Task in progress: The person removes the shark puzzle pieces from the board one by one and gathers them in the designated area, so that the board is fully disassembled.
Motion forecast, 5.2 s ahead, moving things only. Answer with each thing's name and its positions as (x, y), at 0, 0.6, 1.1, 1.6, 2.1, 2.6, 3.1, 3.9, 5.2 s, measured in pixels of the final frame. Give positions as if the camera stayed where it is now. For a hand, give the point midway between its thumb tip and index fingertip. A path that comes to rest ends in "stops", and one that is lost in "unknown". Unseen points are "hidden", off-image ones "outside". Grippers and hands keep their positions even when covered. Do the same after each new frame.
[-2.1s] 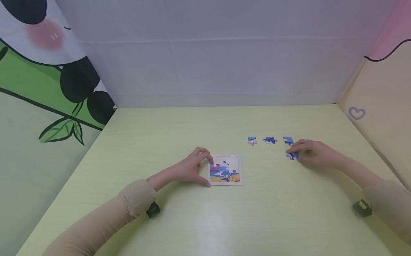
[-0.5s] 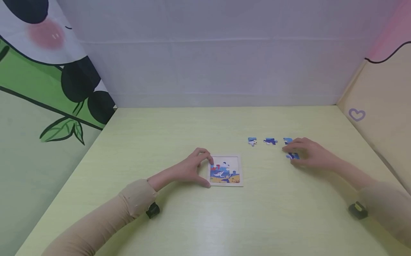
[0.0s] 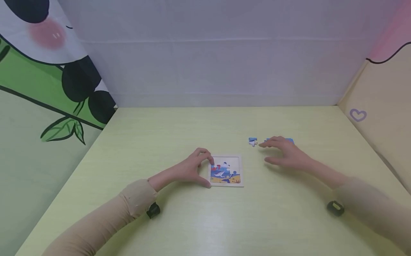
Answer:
light blue and white puzzle piece with tabs: (225, 169) (225, 169) (225, 169) (225, 169) (226, 168) (230, 168) (242, 164) (266, 156) (275, 157)
right hand: (257, 153) (228, 160) (221, 167) (219, 167) (220, 168) (224, 167) (236, 162) (261, 155) (270, 156)

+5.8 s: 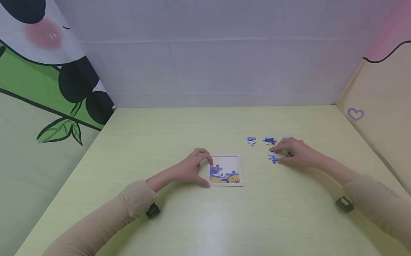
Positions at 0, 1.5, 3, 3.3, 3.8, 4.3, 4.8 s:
right hand: (269, 156) (269, 156) (248, 155) (231, 157) (214, 168) (212, 170) (210, 169)

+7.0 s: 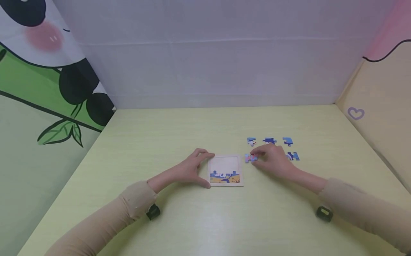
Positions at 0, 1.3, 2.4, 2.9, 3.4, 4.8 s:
right hand: (246, 159) (251, 158) (250, 158) (248, 158) (234, 165) (226, 179)

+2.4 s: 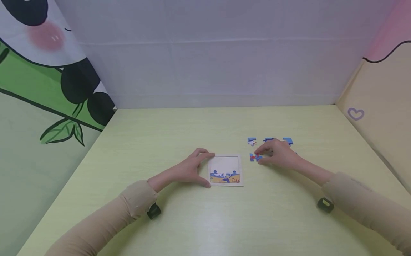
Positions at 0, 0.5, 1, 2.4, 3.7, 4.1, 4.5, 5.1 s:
orange and blue corner puzzle piece: (235, 178) (235, 178) (235, 178) (235, 178) (244, 176) (256, 175) (271, 175) (289, 175)
right hand: (251, 157) (249, 157) (235, 164) (227, 178) (237, 175) (250, 174) (264, 176) (281, 176)

